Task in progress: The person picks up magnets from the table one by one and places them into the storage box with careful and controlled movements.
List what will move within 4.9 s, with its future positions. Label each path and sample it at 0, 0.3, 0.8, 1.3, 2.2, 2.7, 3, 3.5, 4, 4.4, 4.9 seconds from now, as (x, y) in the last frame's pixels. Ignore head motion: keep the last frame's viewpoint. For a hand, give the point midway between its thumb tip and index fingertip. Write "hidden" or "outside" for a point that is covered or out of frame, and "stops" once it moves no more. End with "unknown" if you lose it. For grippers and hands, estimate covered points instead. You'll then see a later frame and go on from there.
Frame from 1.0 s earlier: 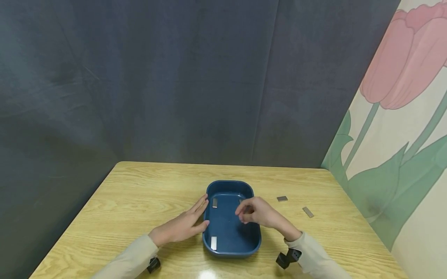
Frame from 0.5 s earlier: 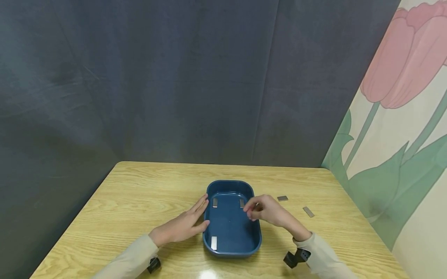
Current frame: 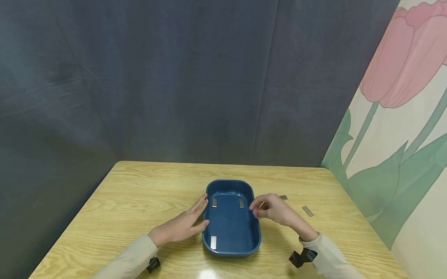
right hand: (257, 212) (259, 211) (266, 209) (273, 211) (290, 208) (297, 207) (300, 206) (305, 206) (308, 204) (311, 205) (311, 209)

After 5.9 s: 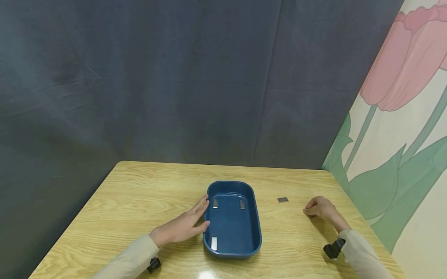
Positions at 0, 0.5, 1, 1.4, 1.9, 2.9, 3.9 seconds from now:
flat rectangular silver magnet: (309, 215) (309, 215) (308, 216) (307, 216) (304, 215) (293, 213) (282, 212)
right hand: (312, 211) (312, 211) (310, 211) (310, 211) (307, 209) (298, 209) (287, 208)

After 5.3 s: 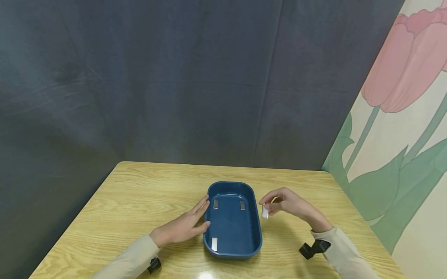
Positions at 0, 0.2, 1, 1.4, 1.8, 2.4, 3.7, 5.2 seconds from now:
flat rectangular silver magnet: (265, 212) (263, 212) (254, 220) (251, 223) (249, 229) (247, 234) (247, 241) (246, 244)
right hand: (269, 206) (267, 206) (258, 216) (255, 219) (253, 225) (251, 231) (251, 235) (248, 235)

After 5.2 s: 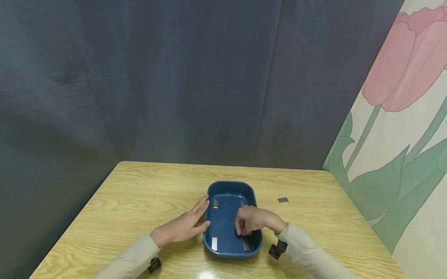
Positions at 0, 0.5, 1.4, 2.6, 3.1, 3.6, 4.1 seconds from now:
right hand: (248, 235) (248, 234) (248, 228) (254, 218) (257, 216) (260, 213) (265, 210)

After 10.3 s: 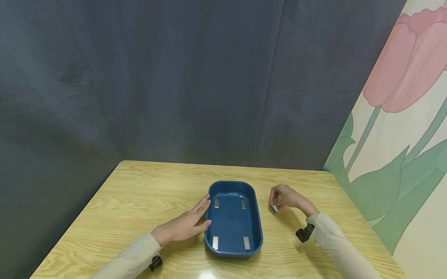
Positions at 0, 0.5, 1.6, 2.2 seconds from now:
flat rectangular silver magnet: hidden (272, 204) (265, 200) (255, 202)

